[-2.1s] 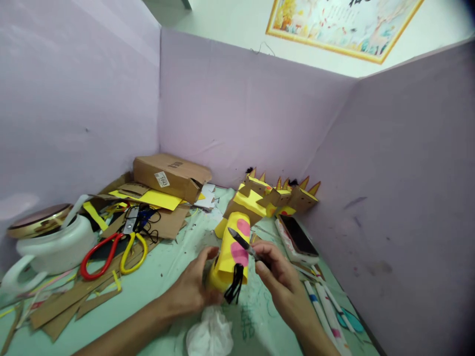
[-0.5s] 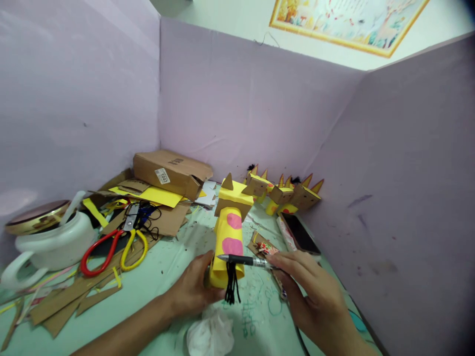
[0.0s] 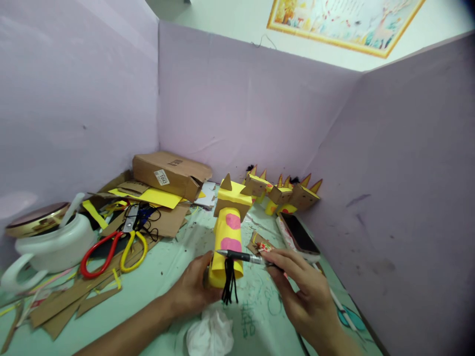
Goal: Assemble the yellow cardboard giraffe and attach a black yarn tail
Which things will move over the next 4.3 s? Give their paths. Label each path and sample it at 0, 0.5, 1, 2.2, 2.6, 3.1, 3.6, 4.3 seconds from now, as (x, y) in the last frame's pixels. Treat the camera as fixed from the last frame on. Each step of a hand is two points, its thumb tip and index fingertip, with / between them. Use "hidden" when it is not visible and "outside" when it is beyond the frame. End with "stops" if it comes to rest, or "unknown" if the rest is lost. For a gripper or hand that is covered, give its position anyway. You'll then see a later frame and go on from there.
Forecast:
black pen: (256, 259) (255, 256) (260, 254) (272, 294) (277, 302) (287, 291) (278, 272) (268, 253)
right hand: (274, 269)/(262, 257) (281, 263)/(263, 256) (280, 263)/(271, 257) (277, 306)/(275, 295) (284, 317)/(282, 306) (297, 308)/(291, 292) unknown

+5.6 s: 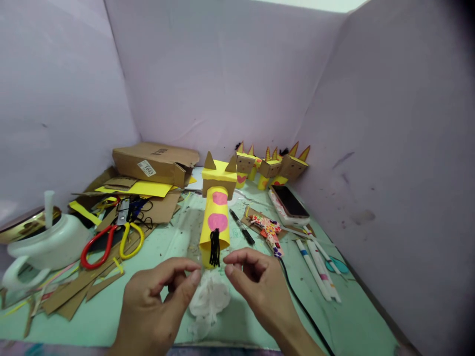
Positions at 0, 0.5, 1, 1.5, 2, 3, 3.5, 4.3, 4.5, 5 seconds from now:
left hand: (195, 273)/(195, 278) (201, 286)/(203, 289) (216, 273)/(216, 280) (217, 268)/(218, 280) (215, 267)/(213, 279) (214, 259)/(220, 262) (212, 251)/(215, 255) (222, 223)/(222, 234) (220, 225)/(219, 239) (218, 228)/(221, 243)
right hand: (228, 266)/(224, 265) (233, 256)/(231, 263) (222, 265)/(221, 268) (224, 268)/(223, 270) (227, 262)/(225, 267) (216, 259)/(216, 263) (228, 246)/(230, 252) (227, 222)/(224, 225) (225, 225)/(222, 227) (228, 229)/(220, 229)

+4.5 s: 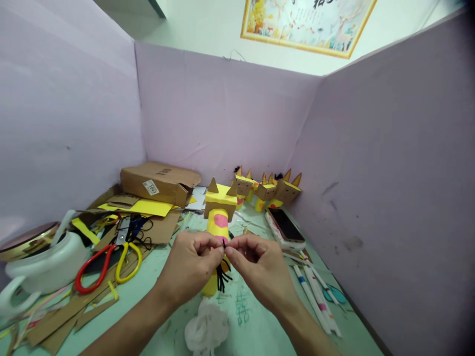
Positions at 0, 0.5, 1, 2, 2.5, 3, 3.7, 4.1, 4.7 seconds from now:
black yarn tail: (222, 270) (222, 271) (223, 277) (227, 281) (220, 271) stops
left hand: (224, 248)/(223, 262) (222, 250)/(224, 266) (223, 252)/(227, 257) (231, 260)/(237, 275) (181, 229)/(178, 253) (195, 260)/(206, 262) (215, 261)/(227, 261) (222, 249)/(225, 262) (220, 249)/(219, 264)
right hand: (228, 248)/(225, 250) (231, 252)/(224, 252) (238, 249)/(242, 261) (237, 257)/(240, 267) (284, 244)/(286, 275) (241, 285)/(240, 277) (238, 264)/(231, 261) (233, 251)/(224, 245) (230, 254)/(224, 255)

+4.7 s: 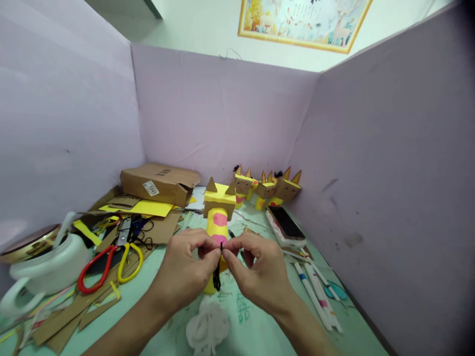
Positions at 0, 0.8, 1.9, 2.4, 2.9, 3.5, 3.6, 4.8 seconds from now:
left hand: (218, 248)/(218, 262) (215, 247)/(215, 257) (215, 248)/(217, 259) (212, 248)/(213, 257) (214, 250)/(215, 260) (214, 252)/(222, 255) (214, 253)/(220, 261) (220, 239)/(223, 250)
right hand: (228, 252)/(222, 253) (229, 249)/(228, 255) (225, 253)/(219, 246) (234, 257)/(234, 262) (228, 259)/(223, 256) (227, 252)/(224, 257) (227, 252)/(224, 257) (223, 257)/(220, 261)

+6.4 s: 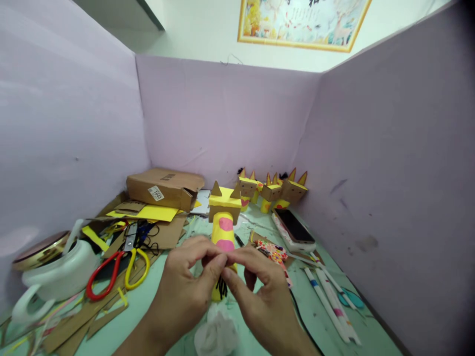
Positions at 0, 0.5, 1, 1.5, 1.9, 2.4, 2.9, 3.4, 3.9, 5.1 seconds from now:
left hand: (224, 253)/(228, 268) (225, 249)/(228, 260) (216, 259)/(213, 275) (229, 254)/(234, 260) (225, 254)/(235, 261) (226, 249)/(228, 262) (221, 251)/(221, 262) (225, 252)/(228, 263) (224, 253)/(227, 264) (208, 260)/(209, 271)
right hand: (228, 266)/(220, 261) (232, 257)/(226, 257) (236, 255)/(234, 258) (234, 260)/(228, 262) (235, 263)/(224, 259) (237, 258)/(232, 260) (239, 258)/(239, 268) (239, 255)/(234, 257) (241, 258)/(239, 265) (248, 263)/(248, 268)

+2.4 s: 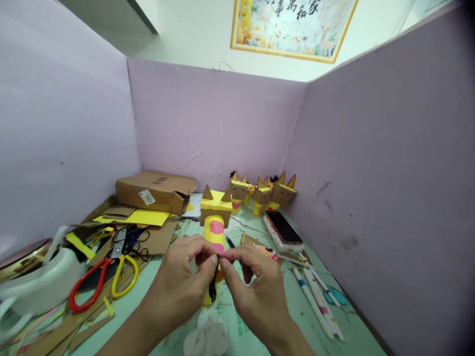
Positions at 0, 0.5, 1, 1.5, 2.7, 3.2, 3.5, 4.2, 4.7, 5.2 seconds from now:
left hand: (214, 253)/(216, 266) (209, 255)/(209, 266) (213, 256)/(215, 266) (212, 257)/(215, 268) (197, 265)/(197, 276) (201, 269)/(201, 282) (202, 296)/(208, 304) (205, 276)/(214, 276) (211, 255)/(215, 264) (215, 259)/(221, 258)
right hand: (225, 262)/(220, 264) (227, 261)/(227, 271) (227, 259)/(221, 261) (229, 262)/(227, 269) (236, 267)/(236, 271) (239, 278)/(236, 279) (237, 280)/(235, 278) (227, 289)/(224, 281) (221, 261)/(217, 265) (220, 259)/(217, 265)

